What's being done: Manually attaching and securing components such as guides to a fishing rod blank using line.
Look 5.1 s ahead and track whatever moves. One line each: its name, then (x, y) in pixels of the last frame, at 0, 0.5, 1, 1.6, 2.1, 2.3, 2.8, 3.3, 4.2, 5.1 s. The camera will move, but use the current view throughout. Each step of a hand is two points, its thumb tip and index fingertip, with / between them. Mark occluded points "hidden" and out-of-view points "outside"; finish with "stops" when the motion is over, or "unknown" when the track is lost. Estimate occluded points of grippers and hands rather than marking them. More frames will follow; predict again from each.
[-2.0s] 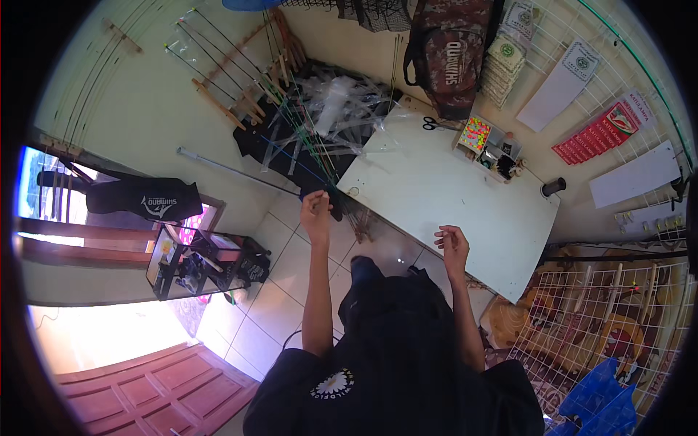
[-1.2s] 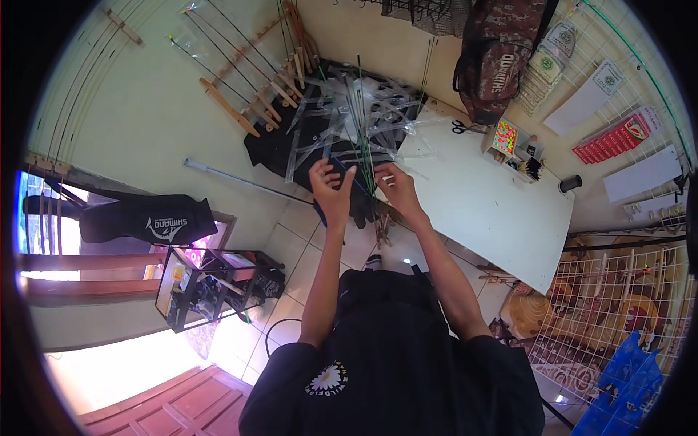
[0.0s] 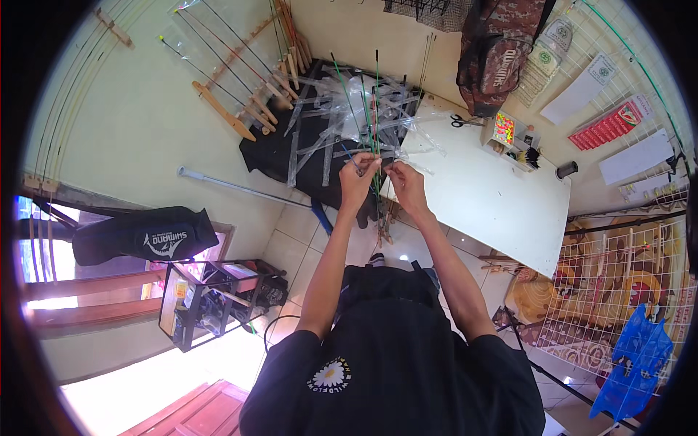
blue fishing rod with wooden handle: (394, 140) (425, 159) (462, 158) (494, 145) (533, 135) (565, 141) (582, 131) (602, 129) (566, 105) (566, 105)
left hand: (379, 161)/(377, 157) (375, 163)/(374, 158) (371, 164)/(358, 150) (372, 185)/(349, 166) (454, 244)/(457, 226) (464, 235)/(468, 229) (555, 185)/(558, 174) (606, 161)/(605, 128) (522, 176)/(522, 168) (528, 173)/(527, 168)
right hand: (391, 172)/(389, 170) (412, 182)/(407, 176) (439, 181)/(435, 171) (468, 177)/(467, 169) (505, 175)/(503, 164) (535, 176)/(534, 161) (498, 232)/(494, 222) (535, 215)/(531, 207) (534, 156)/(535, 146) (525, 188)/(528, 182)

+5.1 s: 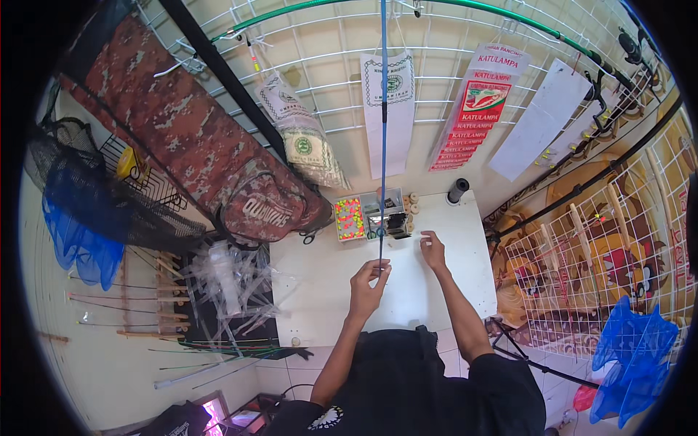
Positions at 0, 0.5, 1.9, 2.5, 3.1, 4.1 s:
blue fishing rod with wooden handle: (384, 163) (395, 156) (391, 212) stops
small wooden spool of line: (413, 208) (412, 214) (418, 305) (404, 304) (401, 307) (400, 312)
left hand: (388, 270)/(387, 262) (394, 272)/(387, 257) (417, 310)/(416, 290) (410, 303)/(405, 286) (408, 308)/(406, 291) (405, 313)/(397, 292)
right hand: (422, 241)/(422, 232) (417, 230)/(412, 210) (419, 304)/(431, 292) (423, 297)/(429, 288) (418, 303)/(423, 301) (418, 299)/(417, 292)

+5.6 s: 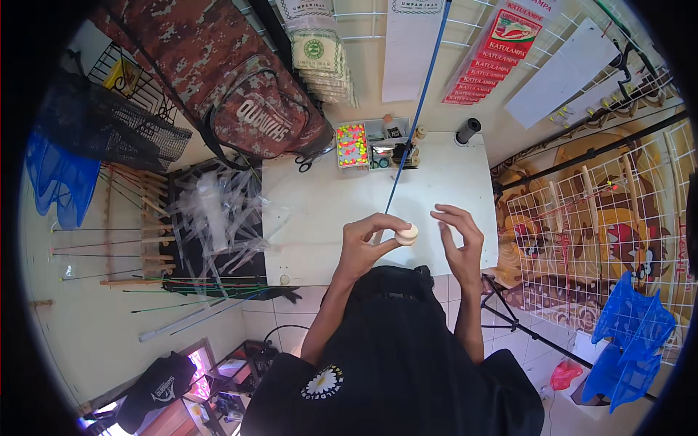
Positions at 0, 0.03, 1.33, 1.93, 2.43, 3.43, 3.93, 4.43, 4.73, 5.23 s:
small wooden spool of line: (406, 234) (405, 235) (407, 233) (385, 229) (389, 233) (366, 225) (381, 229) stops
thin dark rubber band: hidden hidden (419, 229) (401, 235) (407, 226) (414, 215) (404, 208) stops
left hand: (405, 242)/(403, 226) (404, 242)/(402, 227) (408, 244)/(407, 221) (397, 240)/(395, 219) (396, 248)/(392, 222) (380, 238)/(371, 214) (388, 241)/(384, 218) (388, 246)/(388, 225) (388, 246)/(387, 222) (386, 243)/(382, 222)
right hand: (448, 227)/(437, 214) (440, 230)/(432, 218) (429, 227)/(428, 221) (428, 221)/(428, 219) (399, 241)/(394, 228) (422, 214)/(425, 203) (392, 236)/(393, 223) (404, 222)/(392, 217) (400, 230)/(393, 226) (389, 247)/(390, 224)

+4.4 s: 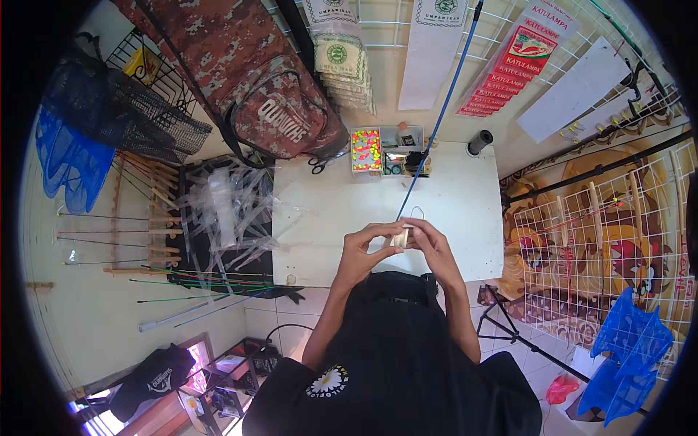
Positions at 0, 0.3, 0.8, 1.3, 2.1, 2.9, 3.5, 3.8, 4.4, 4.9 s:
small wooden spool of line: (399, 238) (400, 237) (397, 236) (392, 232) (388, 229) (317, 216) (301, 237) (321, 248) (331, 246) (331, 246)
left hand: (399, 251)/(400, 231) (399, 251)/(399, 227) (398, 248)/(394, 227) (394, 244)/(392, 222) (390, 241)/(387, 218) (323, 225)/(315, 207) (305, 242)/(304, 229) (323, 254)/(326, 239) (376, 249)/(374, 231) (310, 230)/(311, 226)
right hand: (416, 229)/(405, 223) (411, 237)/(405, 231) (400, 252)/(401, 230) (414, 239)/(415, 230) (461, 215)/(461, 219) (552, 231)/(548, 226) (565, 244)/(563, 244) (557, 231)/(554, 230) (440, 235)/(439, 234) (510, 213)/(508, 213)

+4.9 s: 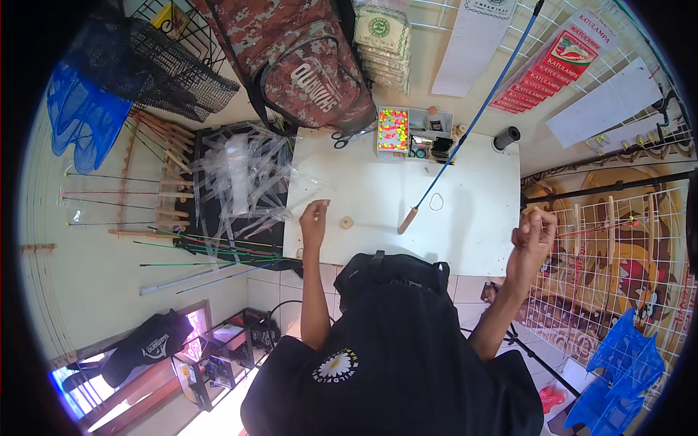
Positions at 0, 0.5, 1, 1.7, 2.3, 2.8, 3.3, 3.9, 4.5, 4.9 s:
small wooden spool of line: (346, 222) (346, 222) (346, 222) (346, 222) (346, 222) (346, 222) (346, 222) (302, 252) (366, 227) (364, 223)
left hand: (327, 205)/(328, 201) (417, 242)/(417, 210) (320, 208)/(331, 212) (410, 251)/(407, 244) (314, 246)/(311, 245) (335, 251)/(332, 249) (427, 245)/(421, 239) (311, 254)/(303, 245) (370, 227)/(363, 216) (376, 227)/(380, 212)
right hand: (534, 213)/(531, 212) (427, 230)/(425, 233) (509, 220)/(506, 220) (416, 291)/(417, 287) (554, 246)/(553, 250) (544, 236)/(547, 234) (434, 263)/(433, 258) (465, 242)/(463, 239) (550, 211)/(549, 206) (536, 224)/(535, 221)

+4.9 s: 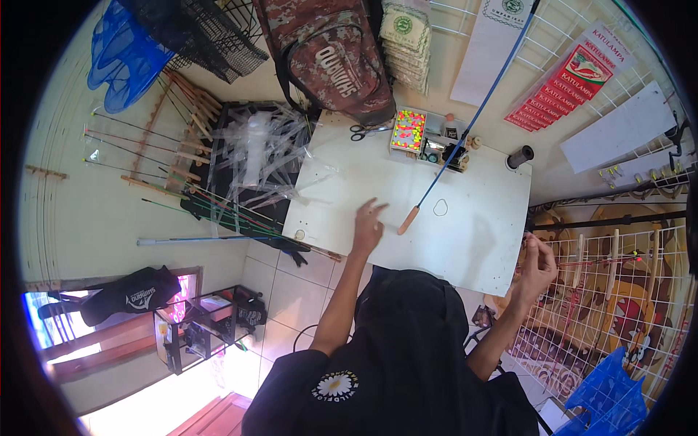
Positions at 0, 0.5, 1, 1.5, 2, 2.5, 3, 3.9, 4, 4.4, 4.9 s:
blue fishing rod with wooden handle: (479, 111) (479, 111) (479, 111) (479, 111) (479, 111) (479, 111) (492, 93) (496, 120) (501, 120) (509, 133) (517, 132)
left hand: (376, 223)/(383, 208) (357, 205)/(358, 201) (366, 190)/(367, 183) (347, 209)/(359, 193) (419, 231)/(426, 223) (418, 213)/(426, 197) (456, 158)/(464, 146) (448, 192)/(455, 179) (448, 193)/(455, 179) (448, 199)/(456, 185) (451, 200)/(459, 187)
right hand: (535, 240)/(534, 237) (571, 246)/(569, 241) (528, 247)/(529, 242) (470, 236)/(474, 225) (424, 233)/(433, 229) (422, 221)/(427, 219) (454, 213)/(456, 214) (458, 199)/(463, 197) (458, 200)/(464, 198) (461, 204)/(467, 200) (464, 200)/(469, 194)

